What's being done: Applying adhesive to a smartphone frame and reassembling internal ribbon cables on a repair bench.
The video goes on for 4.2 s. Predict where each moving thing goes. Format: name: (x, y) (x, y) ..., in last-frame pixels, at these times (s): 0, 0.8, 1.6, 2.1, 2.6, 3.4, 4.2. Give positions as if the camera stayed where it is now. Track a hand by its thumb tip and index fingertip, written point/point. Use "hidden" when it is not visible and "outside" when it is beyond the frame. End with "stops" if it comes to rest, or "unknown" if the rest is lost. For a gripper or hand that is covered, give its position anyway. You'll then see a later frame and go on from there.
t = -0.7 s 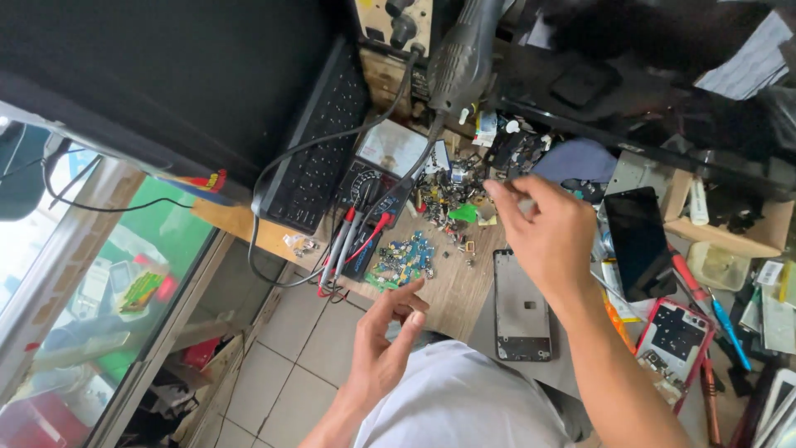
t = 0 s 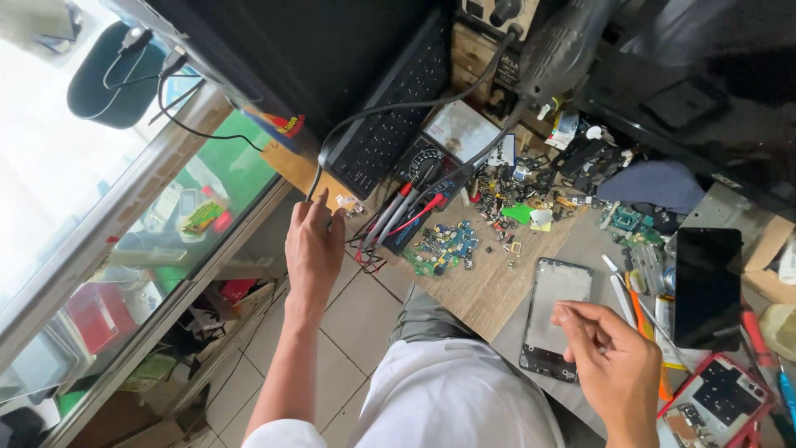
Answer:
small translucent plastic scrap: (395, 242) (457, 298) (537, 308) (545, 319) (489, 289) (349, 208) (354, 209)
left hand: (339, 212)/(322, 189) (441, 298)/(446, 289) (528, 304)/(551, 330) (528, 318)/(527, 326) (485, 300)/(491, 311) (341, 203)/(342, 212) (556, 299)/(567, 318)
right hand: (565, 313)/(561, 309) (495, 346)/(501, 292) (549, 335)/(544, 307) (535, 342)/(556, 338) (488, 322)/(492, 308) (474, 366)/(475, 347) (596, 414)/(630, 369)

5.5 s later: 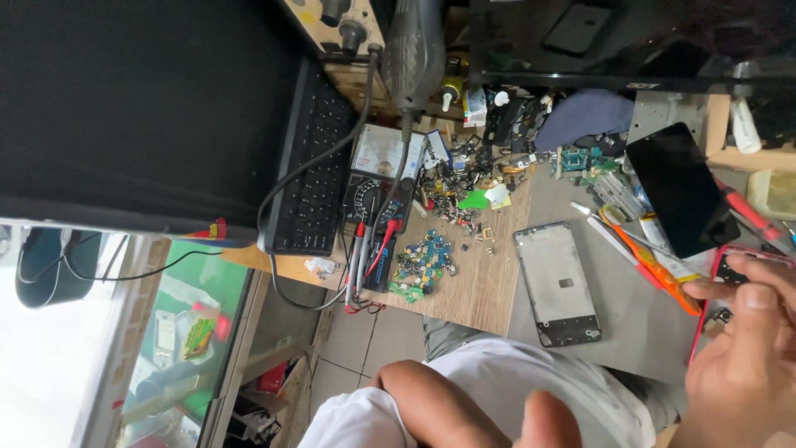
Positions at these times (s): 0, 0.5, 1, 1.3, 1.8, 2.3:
right hand: (756, 289)/(745, 265) (744, 308)/(745, 291) (771, 332)/(761, 309) outside (754, 342)/(770, 310) (696, 352)/(711, 326)

